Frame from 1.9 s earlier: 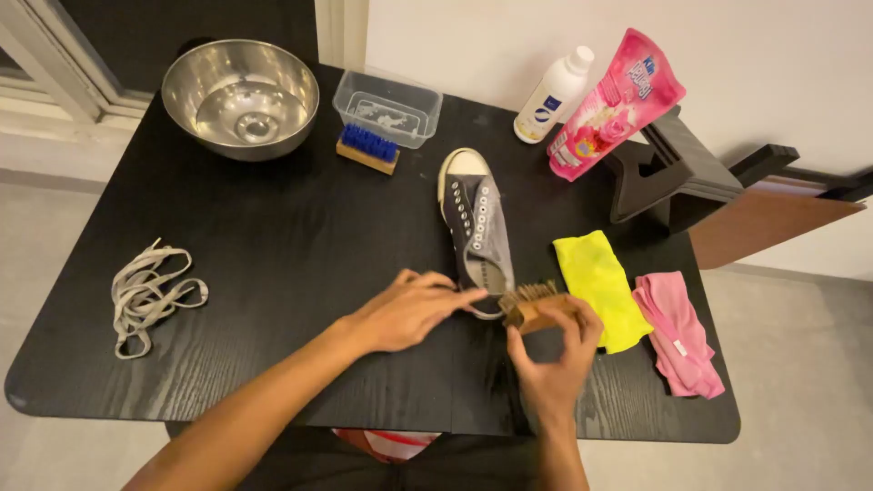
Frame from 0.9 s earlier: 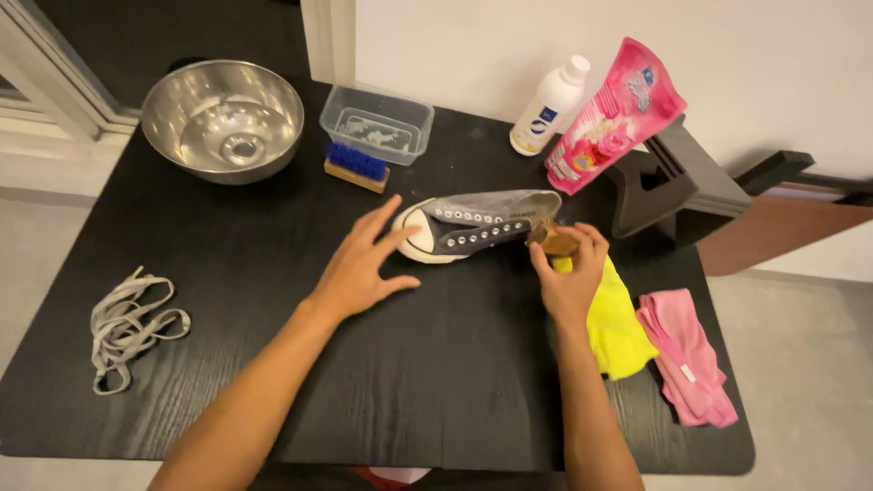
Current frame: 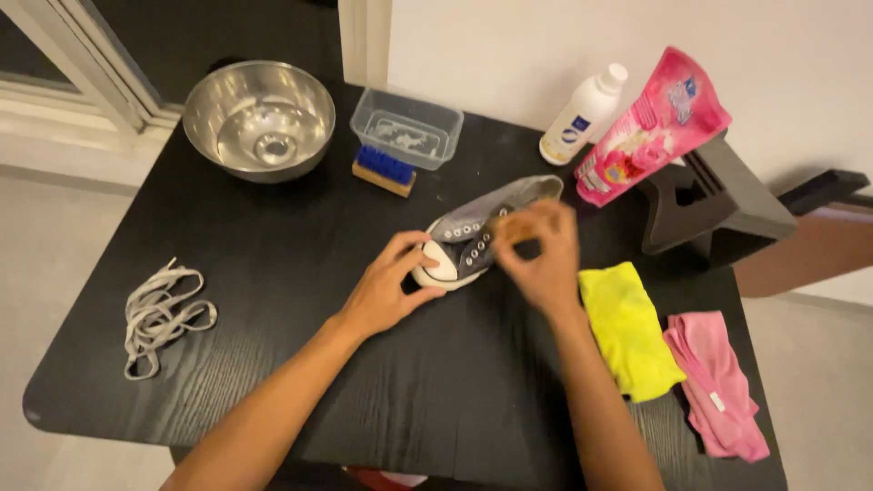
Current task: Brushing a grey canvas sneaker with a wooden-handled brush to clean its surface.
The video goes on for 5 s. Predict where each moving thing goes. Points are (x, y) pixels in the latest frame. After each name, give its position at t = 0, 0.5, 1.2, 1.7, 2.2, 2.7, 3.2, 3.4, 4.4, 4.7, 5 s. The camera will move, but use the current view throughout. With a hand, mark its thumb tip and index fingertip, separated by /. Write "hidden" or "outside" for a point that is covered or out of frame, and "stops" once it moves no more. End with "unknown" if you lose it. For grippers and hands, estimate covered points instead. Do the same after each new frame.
grey canvas sneaker: (483, 229) (480, 226) (477, 229) (475, 233) (477, 232) (473, 233) (471, 237) (473, 240) (477, 244) (472, 237) (468, 245)
wooden brush with brown bristles: (516, 228) (484, 245) (468, 249) (487, 250) (492, 245) (480, 250) (490, 235) (499, 236) (509, 230) (464, 255) (488, 236)
left hand: (444, 293)/(435, 264) (428, 282)/(427, 264) (444, 294)/(422, 227) (435, 292)/(416, 226) (434, 292)/(415, 225) (434, 294)/(415, 226) (431, 295)/(415, 225) stops
right hand: (493, 242)/(512, 220) (473, 265)/(477, 231) (458, 271)/(458, 237) (476, 277)/(478, 238) (479, 269)/(488, 234) (466, 275)/(469, 241) (471, 254)/(474, 226) (488, 253)/(490, 221) (493, 244)/(502, 215) (456, 274)/(454, 240) (474, 254)/(478, 224)

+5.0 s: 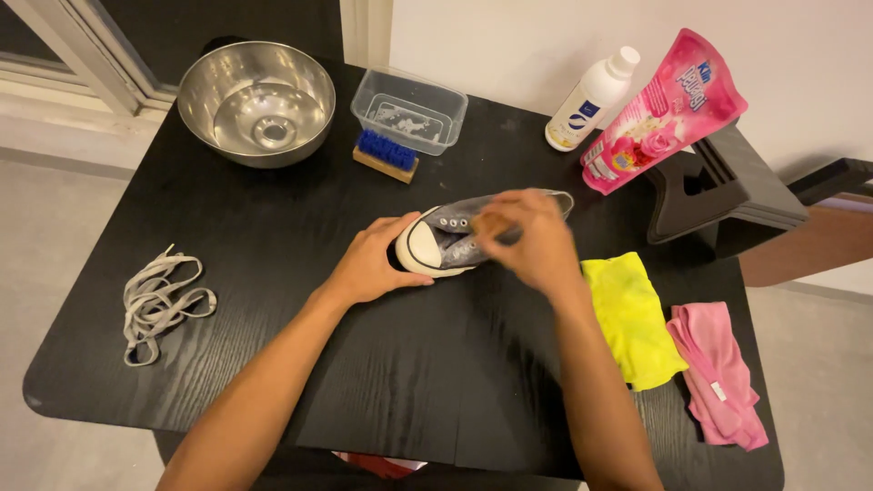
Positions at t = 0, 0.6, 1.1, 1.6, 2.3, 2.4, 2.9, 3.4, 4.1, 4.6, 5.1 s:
wooden brush with brown bristles: (492, 225) (476, 245) (482, 263) (534, 244) (516, 241) (500, 246) (500, 244) (507, 245) (469, 263) (486, 256) (475, 270)
left hand: (429, 286)/(415, 212) (432, 287)/(417, 211) (440, 291)/(420, 212) (434, 287)/(414, 212) (430, 268)/(405, 211) (428, 268)/(402, 212) (430, 265)/(404, 218) (429, 264)/(403, 219) (445, 283)/(416, 219) (435, 293)/(422, 218) (434, 290)/(420, 221)
right hand: (478, 243)/(482, 212) (463, 263)/(465, 232) (463, 285)/(474, 248) (512, 258)/(530, 231) (495, 252)/(520, 229) (475, 264)/(498, 237) (478, 260)/(502, 233) (486, 254)/(509, 231) (453, 279)/(467, 247) (470, 275)/(485, 243) (460, 291)/(468, 256)

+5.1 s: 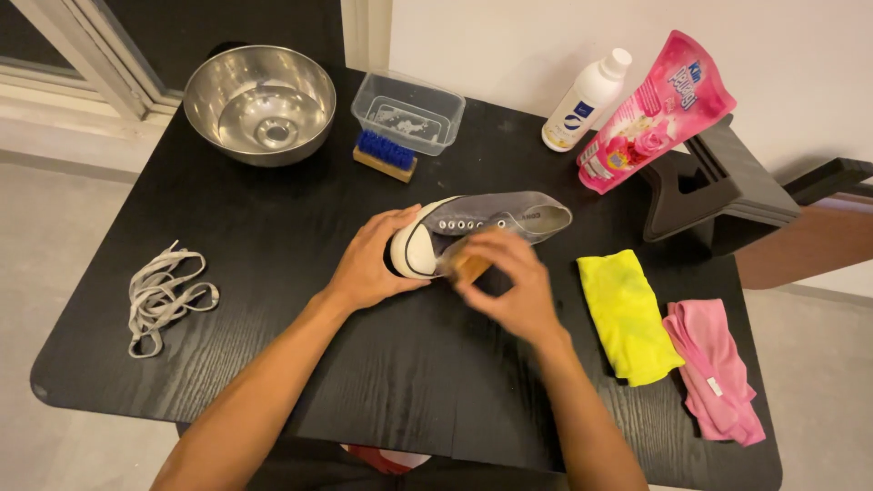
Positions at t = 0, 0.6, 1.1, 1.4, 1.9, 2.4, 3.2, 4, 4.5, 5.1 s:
grey canvas sneaker: (476, 228) (471, 229) (470, 229) (464, 232) (451, 239) (453, 238) (449, 236) (443, 237) (440, 252) (441, 251)
wooden brush with brown bristles: (469, 265) (517, 236) (520, 238) (487, 253) (558, 228) (561, 228) (553, 232) (558, 235) (562, 251) (556, 258)
left hand: (430, 285)/(416, 218) (429, 284)/(407, 220) (432, 283)/(408, 221) (424, 282)/(401, 220) (396, 289)/(384, 224) (398, 290)/(384, 226) (392, 288)/(380, 224) (383, 284)/(376, 217) (374, 293)/(380, 224) (376, 294)/(380, 220)
right hand: (455, 285)/(463, 251) (499, 252)/(517, 225) (502, 250)/(522, 225) (467, 268)/(482, 241) (562, 234)/(575, 217) (572, 229)/(578, 217) (558, 240)/(570, 219) (538, 270)/(585, 203) (557, 293)/(588, 216) (554, 309)/(583, 214)

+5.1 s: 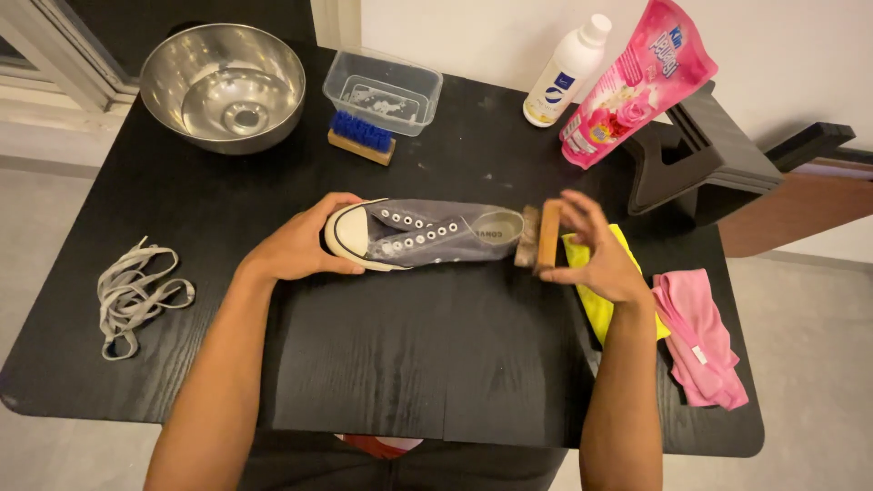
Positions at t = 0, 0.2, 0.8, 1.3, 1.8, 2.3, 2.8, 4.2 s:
grey canvas sneaker: (424, 233) (427, 230) (430, 218) (441, 216) (449, 215) (454, 217) (454, 217) (461, 227)
wooden brush with brown bristles: (542, 236) (537, 227) (530, 209) (532, 204) (487, 223) (497, 213) (499, 213) (421, 217)
left hand: (360, 280)/(360, 205) (368, 283)/(368, 200) (382, 284)/(369, 204) (399, 286)/(378, 216) (412, 285)/(389, 215) (418, 279)/(399, 212) (419, 280)/(403, 211) (409, 276)/(385, 215)
right hand: (541, 287)/(567, 190) (533, 275)/(564, 188) (512, 245)/(576, 169) (497, 229)/(570, 173) (458, 261)/(521, 185) (470, 249)/(537, 180) (475, 246)/(546, 178) (426, 260)/(423, 186)

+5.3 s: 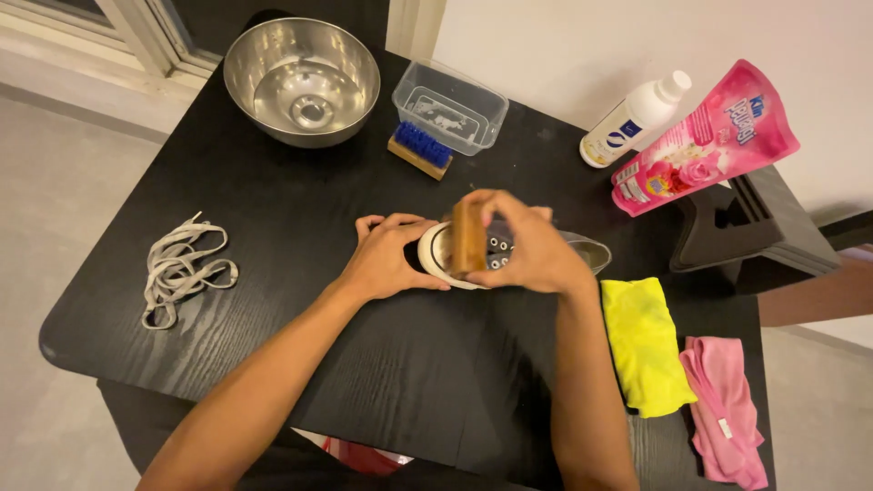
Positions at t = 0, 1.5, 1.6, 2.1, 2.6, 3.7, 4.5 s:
wooden brush with brown bristles: (467, 239) (482, 216) (462, 239) (521, 227) (552, 210) (496, 228) (600, 220)
left hand: (449, 291)/(436, 227) (452, 290)/(440, 228) (452, 291)/(439, 230) (459, 301)/(444, 222) (460, 292)/(450, 219) (460, 291)/(451, 226) (453, 295)/(468, 224)
right hand: (468, 285)/(486, 225) (466, 250)/(509, 219) (456, 285)/(490, 239) (492, 249)/(539, 224) (516, 224)/(570, 209) (478, 262)/(526, 232) (567, 232)/(626, 216)

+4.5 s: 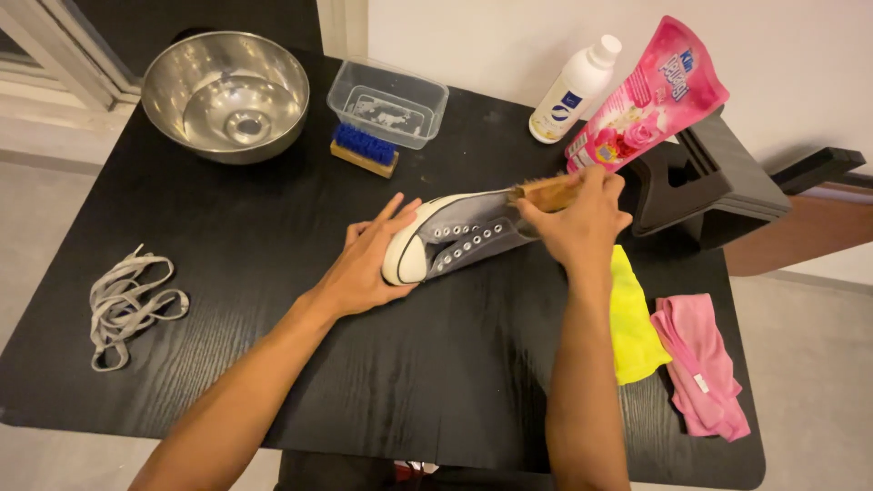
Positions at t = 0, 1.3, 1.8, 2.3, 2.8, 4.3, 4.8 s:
grey canvas sneaker: (468, 232) (450, 225) (458, 219) (453, 217) (452, 221) (448, 218) (457, 223)
wooden brush with brown bristles: (548, 194) (468, 223) (502, 205) (463, 238) (531, 226) (485, 241) (465, 248)
left hand: (414, 291)/(418, 217) (420, 286)/(402, 214) (424, 279)/(395, 215) (421, 281)/(396, 215) (409, 277)/(387, 209) (410, 283)/(386, 211) (417, 289)/(402, 215)
right hand: (518, 211)/(573, 186) (455, 265)/(486, 217) (480, 237)/(514, 211) (452, 273)/(484, 247) (502, 249)/(548, 244) (456, 266)/(503, 252) (443, 282)/(493, 257)

